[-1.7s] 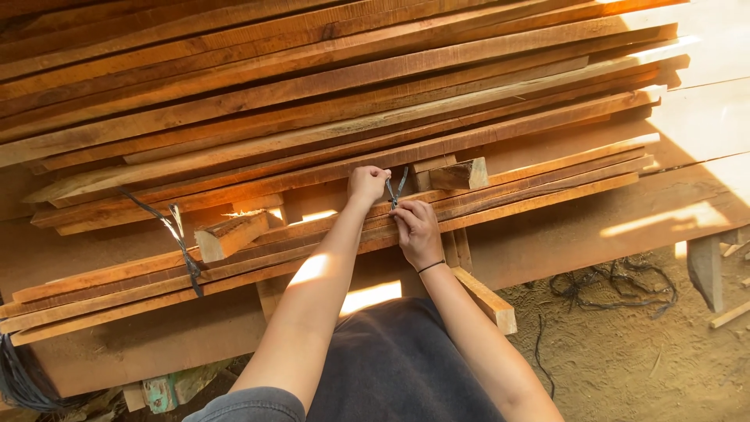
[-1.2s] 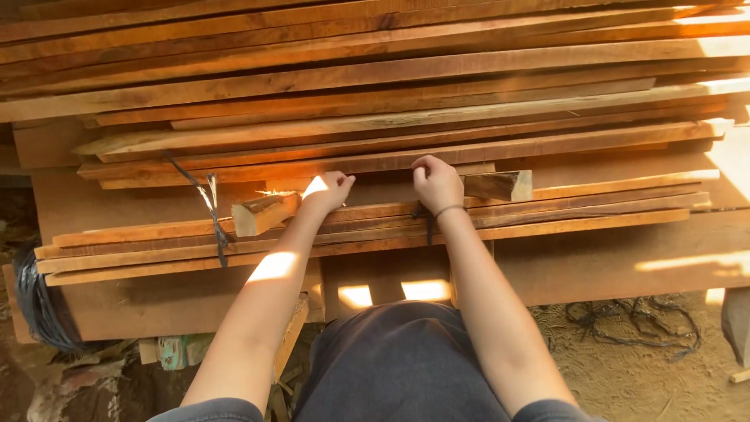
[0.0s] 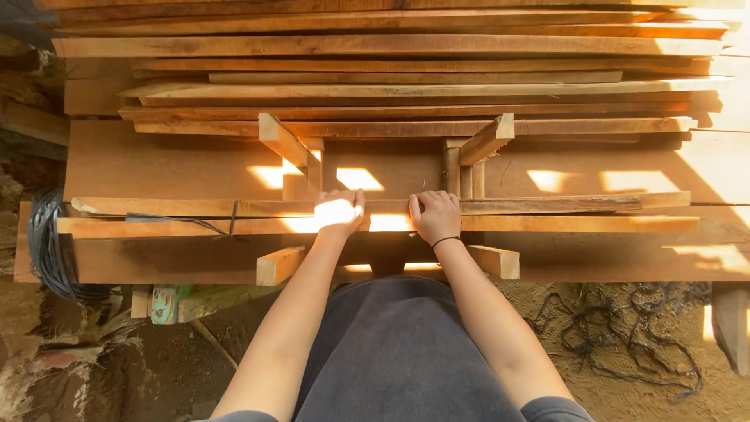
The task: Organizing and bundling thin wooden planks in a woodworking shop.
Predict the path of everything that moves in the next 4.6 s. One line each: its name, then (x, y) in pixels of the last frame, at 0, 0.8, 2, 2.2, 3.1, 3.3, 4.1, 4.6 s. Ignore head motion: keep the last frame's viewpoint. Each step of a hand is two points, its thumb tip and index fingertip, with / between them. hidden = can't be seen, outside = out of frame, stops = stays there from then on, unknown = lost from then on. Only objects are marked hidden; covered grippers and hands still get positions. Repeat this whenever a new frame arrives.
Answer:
tied bundle of thin wooden planks: (381, 216) (383, 225) (375, 195) (374, 197) (365, 197) (370, 199) (364, 226) (358, 225)
left hand: (364, 191)/(354, 210) (352, 236)/(353, 251) (339, 173)/(355, 201) (338, 169)/(345, 201) (335, 181)/(348, 209) (334, 200)/(350, 215) (338, 235)/(348, 227) (339, 228)/(354, 226)
right hand: (412, 198)/(415, 201) (373, 202)/(400, 208) (399, 218)/(395, 166) (397, 220)/(393, 172) (381, 169)/(399, 182) (384, 182)/(399, 181) (363, 200)/(395, 209) (359, 195)/(390, 207)

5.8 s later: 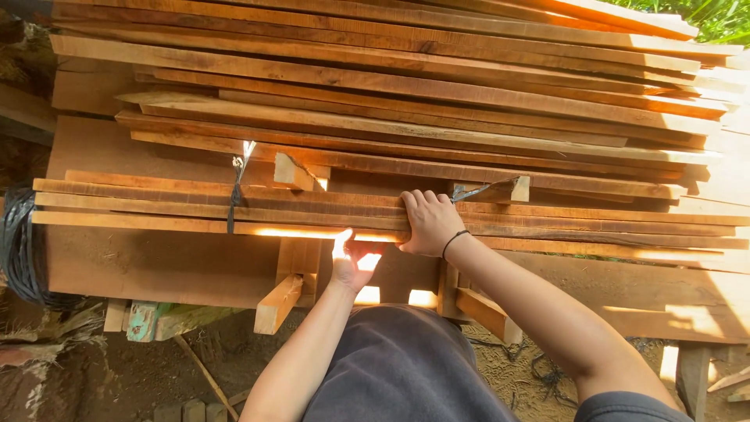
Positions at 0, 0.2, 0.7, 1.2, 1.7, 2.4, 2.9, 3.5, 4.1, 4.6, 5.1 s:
tied bundle of thin wooden planks: (375, 218) (363, 219) (366, 217) (371, 216) (365, 220) (369, 213) (474, 223) (626, 329) (667, 306) (732, 255) (737, 239)
left hand: (355, 225)/(359, 226) (351, 204)/(342, 218) (319, 206)/(336, 224) (299, 233)/(326, 218) (284, 230)/(311, 213) (254, 236)/(282, 211) (388, 236)/(410, 200) (632, 302)/(616, 271) (748, 278)/(722, 273) outside outside
right hand: (404, 250)/(407, 194) (397, 248)/(395, 196) (394, 217)/(399, 195) (403, 171)/(419, 199) (384, 186)/(409, 199) (419, 198)/(440, 200) (603, 273)/(592, 264) outside/(696, 401) (699, 399)/(669, 373) (740, 303)/(717, 292) (743, 284)/(715, 275)

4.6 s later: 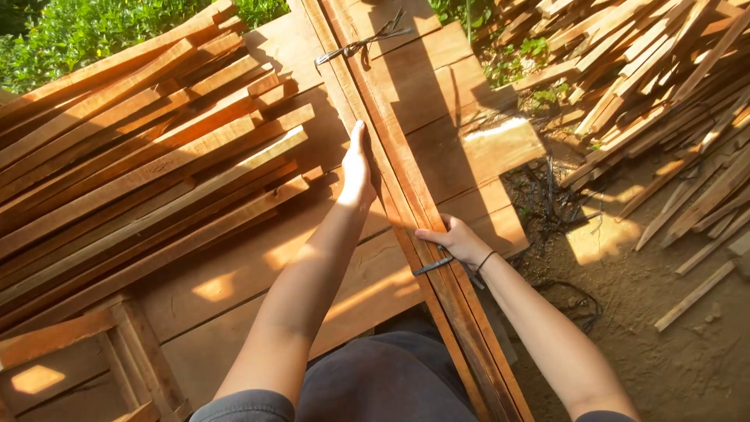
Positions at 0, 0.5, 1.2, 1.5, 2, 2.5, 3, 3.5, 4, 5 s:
tied bundle of thin wooden planks: (401, 188) (403, 167) (406, 168) (399, 161) (396, 160) (398, 165) (412, 169) outside stops
left hand: (359, 126)/(358, 127) (381, 93)/(373, 118) (385, 141)/(355, 117) (388, 143)/(367, 143) (392, 134)/(363, 135) (399, 153)/(360, 144) (339, 172)/(317, 155) (202, 230)/(175, 215) (36, 295)/(14, 282) outside
right hand: (419, 235)/(429, 222) (411, 214)/(416, 209) (420, 211)/(435, 171) (416, 204)/(424, 172) (394, 194)/(418, 162) (411, 189)/(420, 166) (378, 193)/(399, 154) (257, 224)/(261, 176) (105, 263)/(90, 216) (8, 321)/(16, 297)

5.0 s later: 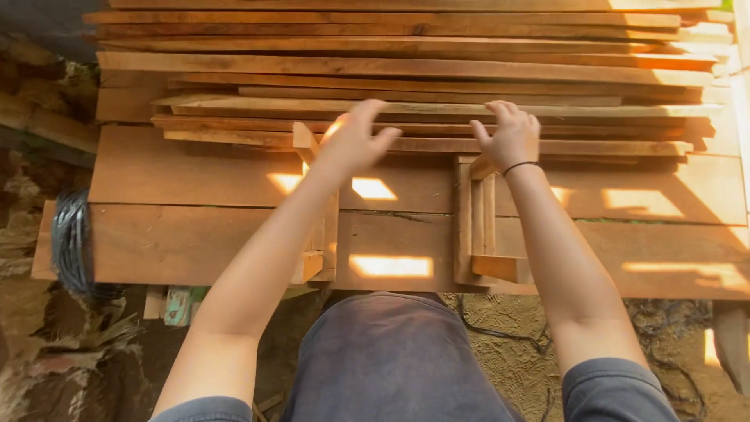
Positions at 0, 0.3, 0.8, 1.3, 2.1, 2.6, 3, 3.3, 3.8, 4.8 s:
thin wooden plank with tapered ends: (410, 45) (410, 45) (410, 45) (410, 45) (412, 68) (416, 74) (417, 99) (412, 127) (397, 152) (388, 193)
left hand: (393, 132)/(383, 104) (521, 259)/(504, 224) (493, 137)/(483, 125) (390, 56)/(383, 32) (371, 62)/(366, 46) (366, 70)/(369, 57) (359, 103)/(359, 81) (360, 145)/(358, 124) (360, 171)/(358, 145) (355, 198)/(355, 187)
right hand: (475, 121)/(489, 105) (489, 117)/(502, 114) (529, 87)/(536, 86) (465, 64)/(479, 48) (464, 56)/(470, 37) (469, 57)/(469, 43) (463, 100)/(469, 72) (463, 141)/(472, 117) (456, 178)/(467, 156) (424, 199)/(430, 190)

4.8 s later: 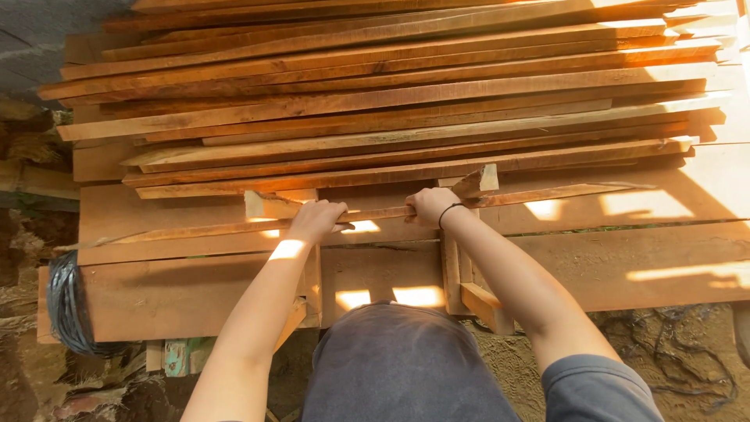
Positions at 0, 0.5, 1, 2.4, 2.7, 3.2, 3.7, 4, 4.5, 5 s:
thin wooden plank with tapered ends: (375, 215) (367, 222) (363, 225) (365, 250) (364, 252) (365, 261) (364, 264) (367, 274) (370, 280) (368, 280)
left hand: (340, 227)/(339, 215) (336, 239)/(336, 225) (358, 232)/(347, 217) (370, 259)/(354, 246) (370, 262)/(354, 246) (366, 272)/(355, 259) (372, 265)/(357, 257) (368, 279)/(357, 264) (369, 288)/(361, 274) (375, 278)/(363, 273)
right hand: (410, 221)/(416, 211) (398, 224)/(408, 223) (384, 224)/(403, 219) (393, 260)/(401, 239) (401, 254)/(406, 244) (403, 267)/(408, 250) (399, 272)/(405, 256) (402, 279)/(409, 260) (401, 286)/(408, 264) (398, 279)/(408, 273)

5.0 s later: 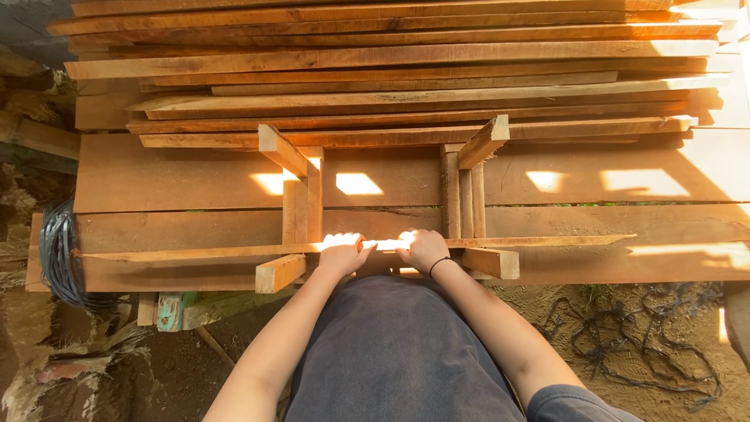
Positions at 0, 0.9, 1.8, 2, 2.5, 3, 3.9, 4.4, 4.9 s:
long thin wooden plank: (393, 55) (393, 55) (393, 55) (393, 55) (393, 55) (393, 55) (388, 61) (377, 151) (376, 159)
left hand: (373, 247)/(362, 243) (370, 257)/(364, 244) (374, 252)/(356, 240) (372, 256)/(362, 245) (366, 235)/(357, 239) (369, 137)/(360, 127) (336, 78)/(339, 59) (328, 170)/(330, 152) (335, 174)/(339, 162)
right hand: (396, 248)/(407, 243) (395, 257)/(410, 248) (390, 252)/(403, 234) (395, 254)/(411, 243) (394, 241)/(397, 228) (391, 123)/(410, 110) (427, 76)/(432, 48) (425, 162)/(425, 146) (404, 169)/(403, 157)

